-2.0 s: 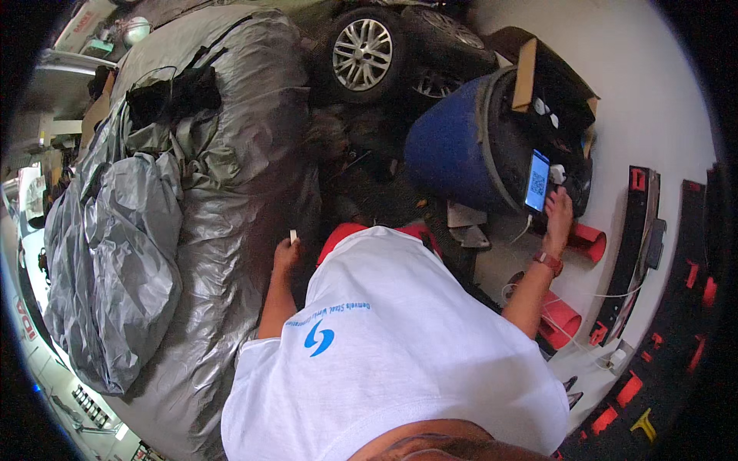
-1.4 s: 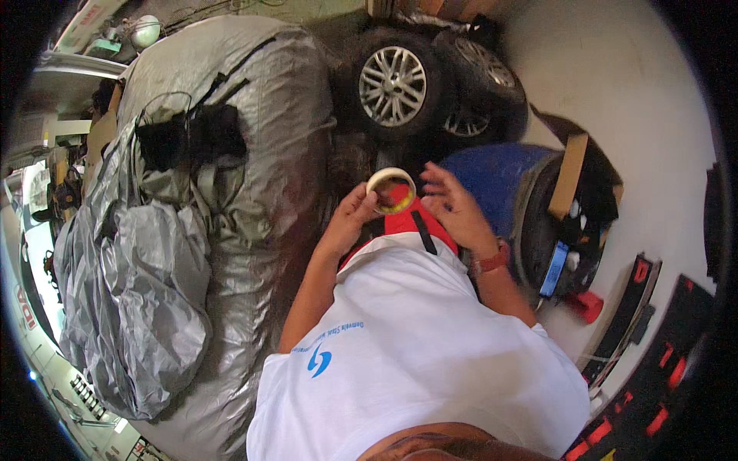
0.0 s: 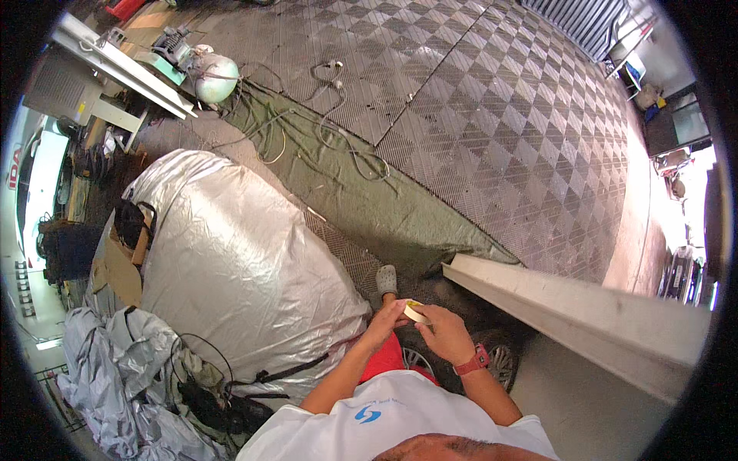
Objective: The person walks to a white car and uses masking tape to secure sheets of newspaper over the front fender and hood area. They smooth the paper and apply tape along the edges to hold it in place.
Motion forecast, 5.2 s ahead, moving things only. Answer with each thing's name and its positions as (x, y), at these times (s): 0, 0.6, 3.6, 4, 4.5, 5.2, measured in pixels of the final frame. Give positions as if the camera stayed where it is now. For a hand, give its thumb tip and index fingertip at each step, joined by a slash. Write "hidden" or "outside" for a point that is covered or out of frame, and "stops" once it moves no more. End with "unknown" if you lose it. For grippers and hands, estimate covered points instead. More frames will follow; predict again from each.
roll of masking tape: (415, 312) (418, 117) outside outside (168, 5) (125, 29)
left hand: (399, 301)/(411, 303) (406, 122)/(403, 119) unknown
right hand: (418, 326)/(417, 308) (430, 120)/(426, 111) outside outside (168, 5)/(170, 4) (123, 30)/(123, 30)

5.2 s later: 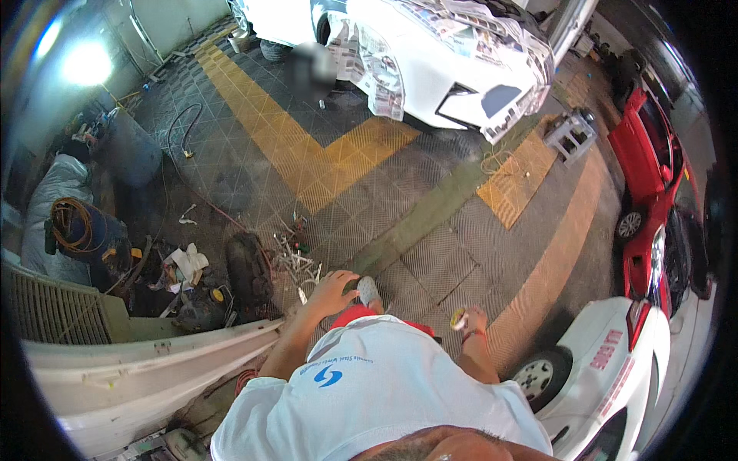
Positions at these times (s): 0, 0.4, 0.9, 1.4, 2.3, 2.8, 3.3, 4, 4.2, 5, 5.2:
roll of masking tape: (459, 318) (489, 207) (448, 11) outside outside outside outside (268, 9) (269, 11) (265, 15) (261, 21)
newspaper sheet with Ford ad: hidden outside outside outside outside outside outside outside outside outside (249, 1)
left hand: (357, 290)/(355, 274) (359, 180)/(356, 170) (336, 119)/(330, 116) (304, 78)/(302, 77) (321, 9)/(321, 7) (267, 38)/(266, 39) (219, 8)/(219, 10) outside (257, 8)/(260, 6) (260, 18)/(260, 16) (259, 21)/(260, 18)
right hand: (469, 306)/(471, 301) (498, 188)/(492, 188) (422, 12)/(429, 6) (405, 2)/outside outside outside (295, 4)/(297, 4) (266, 12)/(272, 8) (266, 17)/(266, 14) (259, 21)/(257, 22) (256, 25)/(254, 26)

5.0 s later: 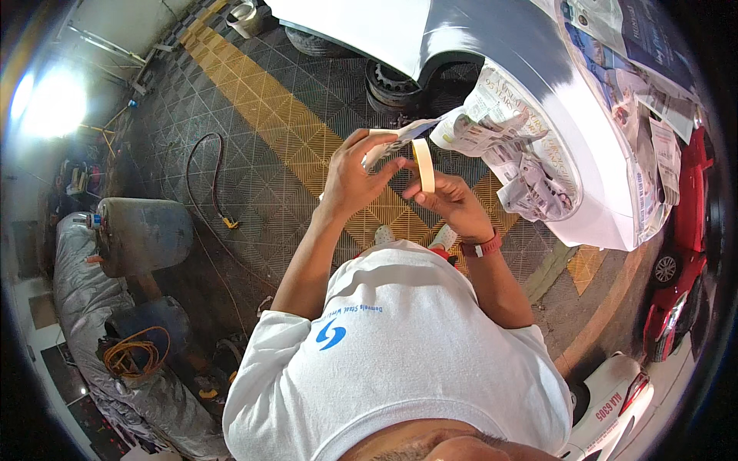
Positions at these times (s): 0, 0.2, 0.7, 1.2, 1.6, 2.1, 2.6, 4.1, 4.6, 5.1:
roll of masking tape: (423, 165) (410, 178) (393, 166) (398, 156) (393, 174) (389, 187) (390, 177) (384, 174) (413, 162) (435, 153)
newspaper sheet with Ford ad: (386, 143) (390, 148) (381, 142) (378, 141) (375, 163) (371, 177) (371, 178) (354, 189) (331, 216) (308, 218)
left hand: (399, 158)/(395, 146) (395, 163)/(393, 152) (378, 155)/(379, 139) (387, 163)/(385, 150) (376, 178)/(379, 168) (370, 190)/(375, 179) (372, 181)/(377, 172) (346, 170)/(341, 151) (338, 185)/(335, 173) (246, 191)/(250, 192)
right hand: (416, 200)/(405, 193) (408, 213)/(398, 205) (400, 190)/(390, 184) (396, 185)/(395, 175) (393, 200)/(393, 190) (387, 208)/(390, 199) (391, 201)/(393, 194) (381, 177)/(387, 176) (334, 174)/(357, 171) (420, 168)/(418, 138)

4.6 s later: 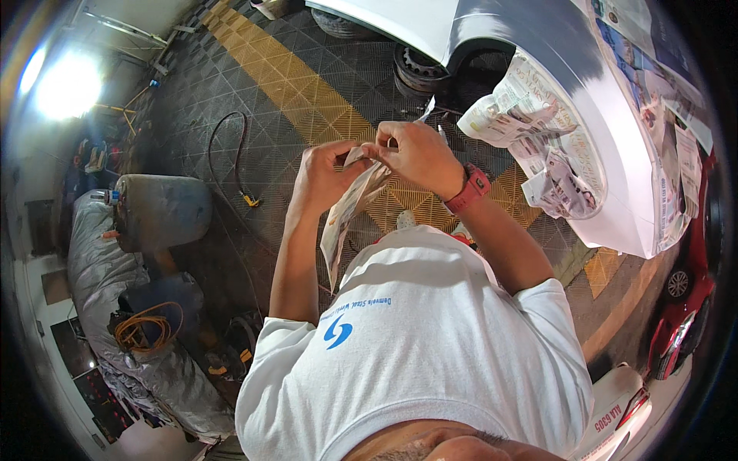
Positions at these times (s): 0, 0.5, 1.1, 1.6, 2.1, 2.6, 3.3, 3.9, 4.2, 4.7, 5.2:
roll of masking tape: (442, 145) (464, 138) (419, 124) hidden hidden hidden (458, 123) (460, 117) (461, 114) (462, 109) (517, 142)
newspaper sheet with Ford ad: (357, 194) (334, 194) (298, 189) (295, 177) (372, 150) (358, 125) (379, 140) (383, 145) (357, 161) (359, 164) (380, 154)
left hand: (366, 163)/(364, 151) (272, 164)/(276, 165) (191, 165)/(195, 164) (165, 162)/(168, 155) (370, 96)/(361, 84) (294, 144)/(273, 131) (368, 137)/(374, 127) (373, 144)/(371, 130) (415, 142)/(415, 127) (407, 152)/(413, 143) (425, 150)/(431, 143)
right hand: (363, 150)/(386, 149) (449, 153)/(448, 122) (409, 120)/(399, 105) (412, 107)/(421, 115) (398, 78)/(411, 74) (407, 75)/(421, 74) (447, 106)/(436, 82) (443, 123)/(451, 118) (430, 141)/(426, 124) (449, 133)/(443, 123) (492, 146)/(505, 116)

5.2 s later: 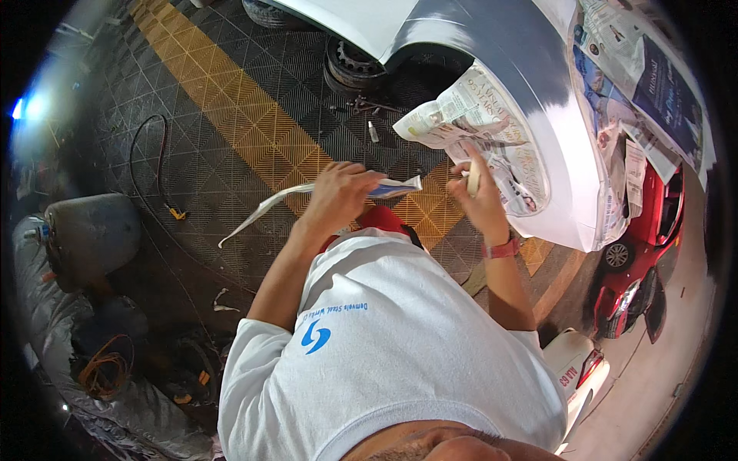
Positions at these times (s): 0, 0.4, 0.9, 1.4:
roll of masking tape: (474, 176) (480, 139) (529, 113) (505, 66)
newspaper sheet with Ford ad: (323, 190) (362, 126) (423, 100) (424, 74)
left hand: (374, 185)/(379, 176) (422, 143)/(440, 130) (384, 91)/(384, 87) (392, 62)/(387, 61)
right hand: (448, 181)/(462, 146) (452, 146)/(453, 144) (495, 102)/(499, 102) (465, 57)/(470, 52)

